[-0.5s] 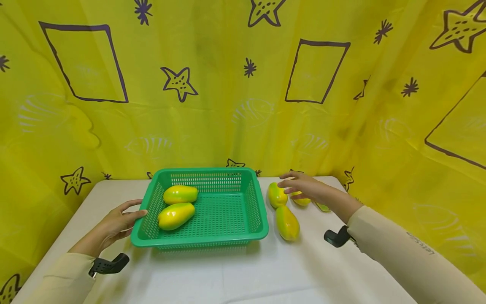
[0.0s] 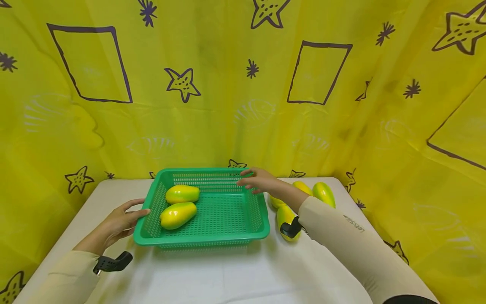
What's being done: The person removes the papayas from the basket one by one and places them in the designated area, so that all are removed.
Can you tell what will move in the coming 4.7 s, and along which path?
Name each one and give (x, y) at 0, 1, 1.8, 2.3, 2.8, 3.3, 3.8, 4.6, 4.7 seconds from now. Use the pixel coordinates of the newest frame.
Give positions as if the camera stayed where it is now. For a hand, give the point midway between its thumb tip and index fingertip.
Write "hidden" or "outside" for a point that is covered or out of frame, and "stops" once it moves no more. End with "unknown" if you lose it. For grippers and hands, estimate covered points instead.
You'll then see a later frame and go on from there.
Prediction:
right hand: (243, 179) (200, 186) (182, 202) (178, 208) (177, 212) (176, 214) stops

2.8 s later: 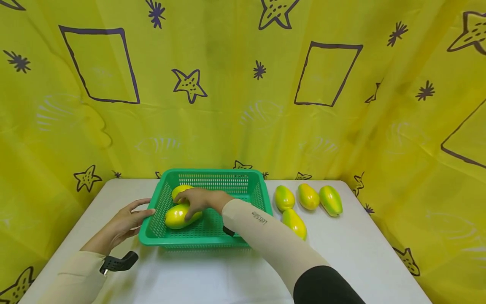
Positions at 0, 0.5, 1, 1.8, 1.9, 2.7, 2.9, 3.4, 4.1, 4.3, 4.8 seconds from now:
yellow-green papaya: (182, 216) (183, 217) (182, 217) (184, 215) (184, 215) (190, 210) (193, 208) (204, 205) (222, 202) (229, 200) (245, 196)
right hand: (182, 212) (181, 215) (182, 217) (184, 216) (185, 215) (190, 208) (192, 207) (204, 201) (224, 196) (231, 193) (249, 189)

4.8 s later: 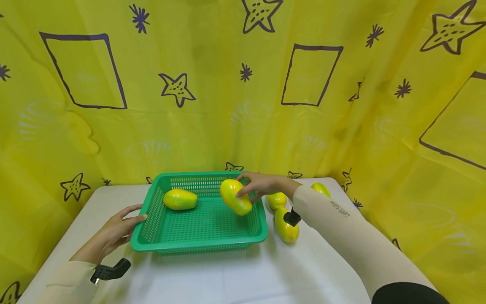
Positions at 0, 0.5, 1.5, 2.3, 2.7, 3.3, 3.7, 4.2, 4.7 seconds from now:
yellow-green papaya: (236, 197) (264, 193) (299, 205) (311, 216) (311, 223) stops
right hand: (240, 189) (270, 186) (306, 198) (316, 210) (316, 217) stops

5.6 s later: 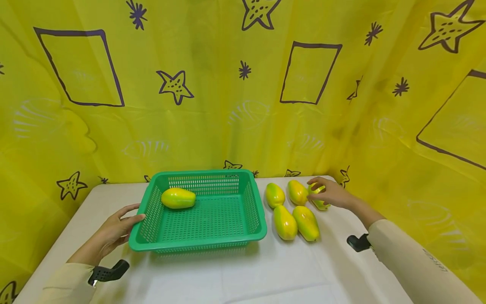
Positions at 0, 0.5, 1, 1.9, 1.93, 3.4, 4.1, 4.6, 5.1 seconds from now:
right hand: (311, 191) (265, 174) (222, 170) (181, 189) (181, 189) (176, 198) (176, 196) (177, 196) (187, 195)

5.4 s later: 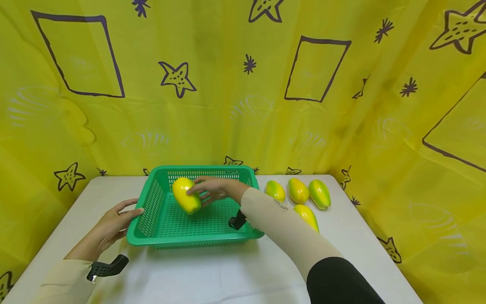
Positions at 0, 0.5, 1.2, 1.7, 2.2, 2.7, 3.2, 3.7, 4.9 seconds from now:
yellow-green papaya: (187, 195) (196, 194) (219, 195) (231, 194) (240, 192) (253, 191) (270, 193) (290, 200) (324, 208)
right hand: (192, 190) (201, 190) (224, 190) (239, 187) (247, 186) (260, 185) (278, 187) (300, 194) (333, 204)

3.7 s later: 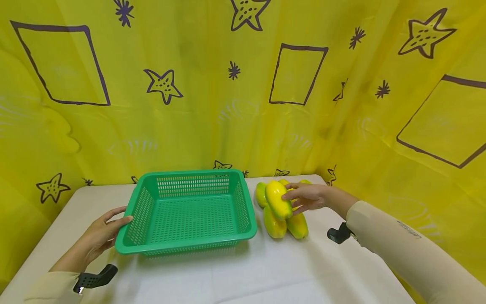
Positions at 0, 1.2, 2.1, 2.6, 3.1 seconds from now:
yellow-green papaya: (278, 200) (310, 206) (317, 217) (316, 219) (316, 221)
right hand: (287, 193) (319, 202) (326, 212) stops

